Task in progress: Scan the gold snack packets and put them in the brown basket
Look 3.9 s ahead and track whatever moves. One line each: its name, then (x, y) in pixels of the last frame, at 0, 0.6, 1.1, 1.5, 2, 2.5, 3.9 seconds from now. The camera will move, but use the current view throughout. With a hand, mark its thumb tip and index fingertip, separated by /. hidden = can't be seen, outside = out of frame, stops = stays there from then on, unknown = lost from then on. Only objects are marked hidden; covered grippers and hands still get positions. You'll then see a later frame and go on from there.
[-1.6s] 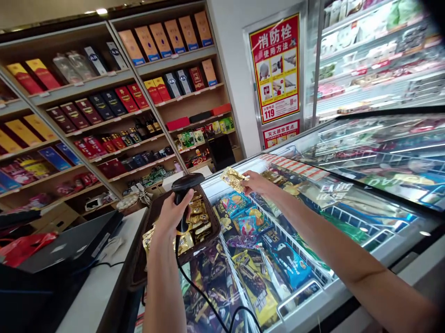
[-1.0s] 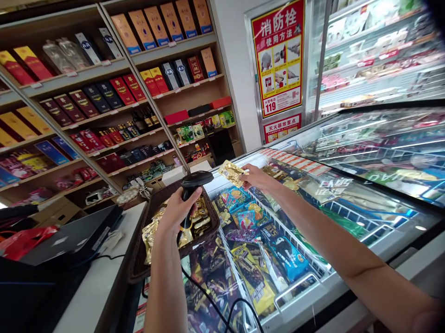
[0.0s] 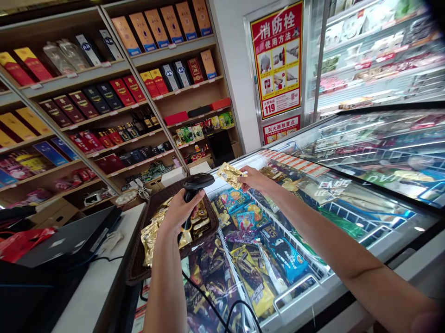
black handheld barcode scanner: (195, 186) (191, 185) (164, 195) (148, 206) (126, 221) (144, 210) (173, 200)
gold snack packet: (232, 175) (234, 192) (245, 188) (253, 184) stops
gold snack packet: hidden hidden hidden hidden (177, 225) (201, 205) (212, 187)
left hand: (209, 191)/(197, 199) (203, 190)/(193, 198) (176, 199)/(167, 209) unknown
right hand: (236, 179)/(237, 175) (238, 194)/(237, 191) unknown

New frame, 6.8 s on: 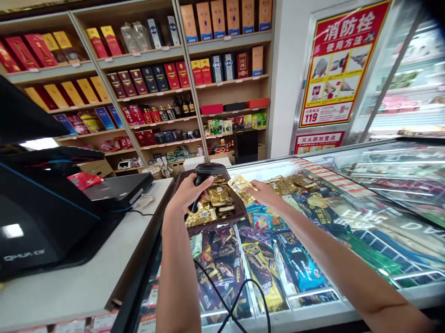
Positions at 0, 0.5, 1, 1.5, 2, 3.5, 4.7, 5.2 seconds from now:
black handheld barcode scanner: (207, 174) (227, 173) (230, 173) (229, 171) (196, 176) (210, 172) (229, 173) (227, 171)
gold snack packet: (242, 189) (257, 177) (260, 176) (292, 172) (287, 183) hidden hidden hidden
gold snack packet: hidden hidden hidden hidden hidden (250, 180) (259, 178) (324, 172)
left hand: (218, 178)/(207, 184) (237, 182)/(224, 184) (241, 182)/(228, 185) (240, 181)/(225, 184) (209, 182)/(196, 188) (219, 180)/(208, 184) (240, 182)/(225, 186) (239, 181)/(224, 185)
right hand: (244, 187)/(246, 191) (259, 177)/(262, 179) (260, 174)/(264, 177) (288, 178)/(289, 177) (288, 180)/(292, 177) (254, 183)/(256, 178) (263, 178)/(263, 173) (329, 175)/(330, 171)

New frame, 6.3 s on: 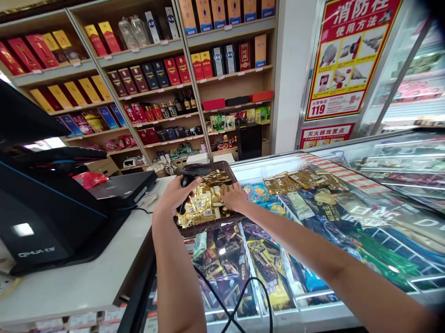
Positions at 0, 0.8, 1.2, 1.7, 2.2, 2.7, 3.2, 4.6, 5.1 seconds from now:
black handheld barcode scanner: (193, 174) (219, 168) (242, 169) (240, 167) (221, 167) (187, 168) (196, 167) (237, 169) (246, 170)
gold snack packet: (218, 194) (259, 176) (273, 169) (288, 164) (327, 175) hidden hidden hidden hidden
gold snack packet: hidden hidden hidden hidden hidden (220, 194) (224, 189) (264, 172) (266, 173)
left hand: (204, 179)/(195, 186) (230, 175)/(219, 181) (253, 179)/(239, 183) (252, 178)/(237, 182) (233, 175)/(219, 181) (198, 173)/(189, 181) (207, 172)/(197, 180) (249, 177)/(235, 181) (258, 179)/(245, 183)
right hand: (223, 201)/(221, 197) (257, 181)/(261, 177) (272, 174)/(276, 170) (293, 166)/(295, 165) (330, 177)/(335, 174) (226, 192)/(230, 187) (224, 193)/(226, 189) (270, 179)/(268, 172) (271, 184)/(267, 171)

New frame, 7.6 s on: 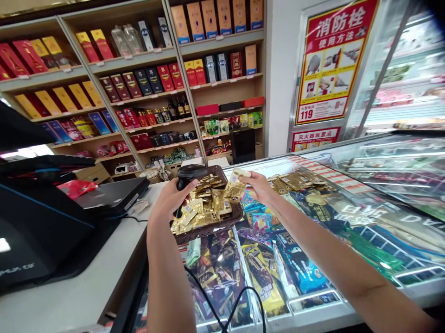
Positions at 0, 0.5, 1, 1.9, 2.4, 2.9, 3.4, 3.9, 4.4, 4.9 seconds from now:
black handheld barcode scanner: (189, 176) (225, 180) (231, 180) (230, 178) (175, 186) (161, 185) (186, 178) (239, 181) (236, 180) (234, 181)
gold snack packet: (236, 185) (264, 186) (267, 184) (268, 185) (269, 185) hidden hidden hidden hidden hidden
gold snack packet: hidden hidden hidden hidden hidden (175, 219) (237, 192) (292, 180) (291, 180) (283, 185)
left hand: (200, 181)/(190, 189) (232, 191)/(221, 196) (240, 193)/(228, 194) (241, 189)/(228, 192) (188, 193)/(175, 201) (173, 188)/(166, 198) (195, 184)/(184, 193) (246, 195)/(231, 199) stops
right hand: (239, 180)/(241, 178) (257, 170)/(262, 176) (259, 169)/(262, 173) unknown

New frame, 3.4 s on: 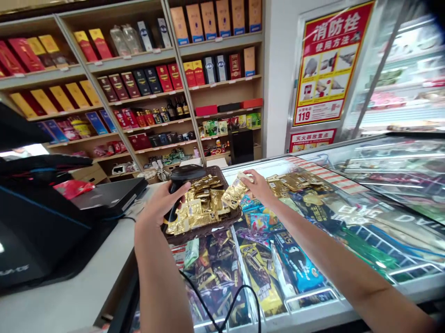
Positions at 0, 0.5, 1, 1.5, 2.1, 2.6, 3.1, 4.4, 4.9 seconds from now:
black handheld barcode scanner: (185, 178) (238, 181) (235, 180) (233, 181) (211, 178) (163, 193) (165, 186) (231, 176) (229, 176)
gold snack packet: (236, 191) (289, 180) (288, 180) (281, 185) (268, 187) (255, 198) (255, 198) hidden hidden
gold snack packet: hidden hidden hidden hidden hidden (190, 210) (196, 197) (250, 180) (256, 179)
left hand: (194, 184)/(183, 193) (245, 195)/(230, 199) (244, 194)/(227, 200) (242, 195)/(227, 199) (218, 189)/(205, 197) (176, 195)/(168, 203) (177, 190)/(169, 198) (241, 185)/(227, 193) (240, 185)/(225, 192)
right hand: (240, 179)/(243, 176) (264, 164)/(276, 173) (263, 165)/(276, 173) (265, 171)/(273, 179) (269, 183)/(273, 178) (190, 218)/(191, 206) (197, 200)/(198, 200) (247, 186)/(247, 186) (252, 182)/(255, 183)

